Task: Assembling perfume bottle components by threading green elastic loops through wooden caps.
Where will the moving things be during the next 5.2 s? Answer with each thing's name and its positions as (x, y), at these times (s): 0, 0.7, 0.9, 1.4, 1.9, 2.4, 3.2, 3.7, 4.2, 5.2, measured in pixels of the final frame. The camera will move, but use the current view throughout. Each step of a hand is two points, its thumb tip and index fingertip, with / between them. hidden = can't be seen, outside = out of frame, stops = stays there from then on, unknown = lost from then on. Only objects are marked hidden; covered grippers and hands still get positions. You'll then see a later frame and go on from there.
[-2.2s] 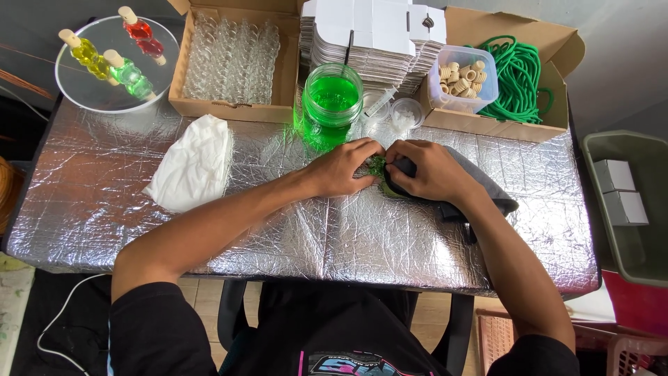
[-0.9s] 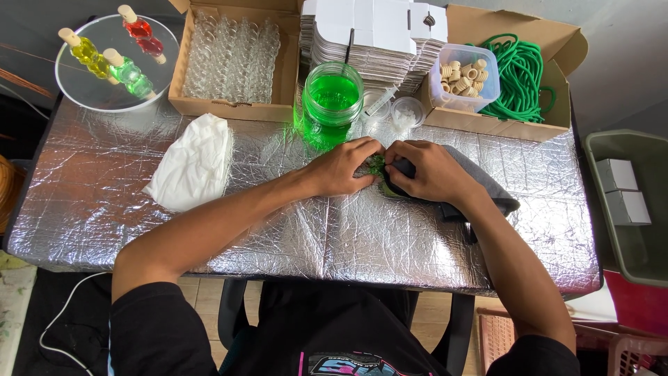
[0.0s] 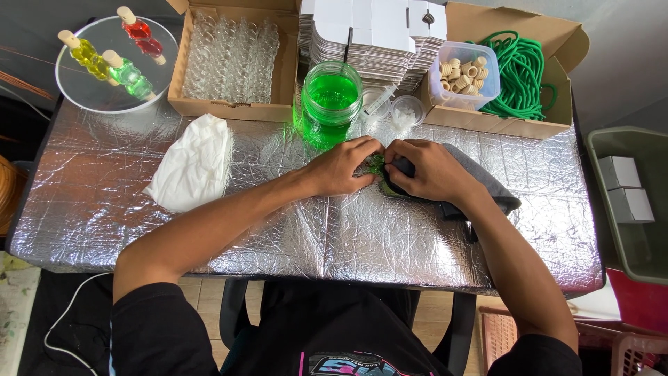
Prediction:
left hand: (378, 177)/(385, 154) (375, 175)/(387, 152) (377, 177)/(387, 154) (378, 176)/(388, 152) (371, 175)/(386, 153) (386, 182)/(381, 169) (385, 189)/(380, 164) (368, 187)/(386, 148) (377, 186)/(390, 141) (379, 186)/(388, 151)
right hand: (387, 170)/(389, 164) (386, 168)/(390, 162) (382, 174)/(386, 170) (383, 176)/(384, 169) (390, 165)/(392, 157) (391, 162)/(390, 158) (388, 156)/(385, 153) (389, 164)/(387, 155) (385, 167)/(383, 157) (383, 173)/(379, 167)

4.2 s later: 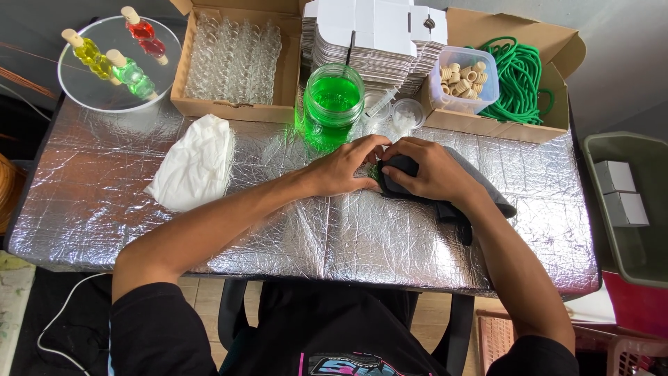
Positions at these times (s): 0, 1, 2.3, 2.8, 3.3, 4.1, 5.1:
left hand: (378, 188)/(390, 143) (379, 188)/(389, 153) stops
right hand: (386, 168)/(384, 159) (384, 174)/(380, 169) (383, 176)/(378, 171) (379, 178)/(372, 174) (379, 178)/(372, 174) (386, 169)/(382, 164) (383, 171)/(380, 167)

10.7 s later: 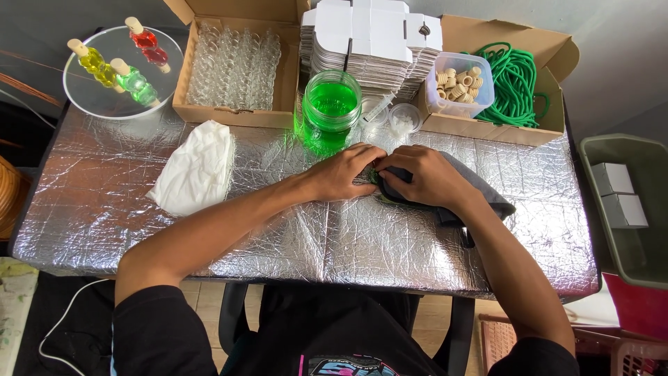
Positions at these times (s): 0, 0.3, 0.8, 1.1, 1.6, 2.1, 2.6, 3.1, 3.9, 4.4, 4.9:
left hand: (377, 188)/(386, 163) (377, 188)/(386, 163) (378, 188)/(385, 162) (378, 189)/(385, 162) (377, 188)/(385, 163) (378, 189)/(386, 163) (378, 189)/(386, 163) (377, 189)/(384, 164) (375, 188)/(387, 161) (376, 187)/(391, 153) (379, 189)/(390, 150)

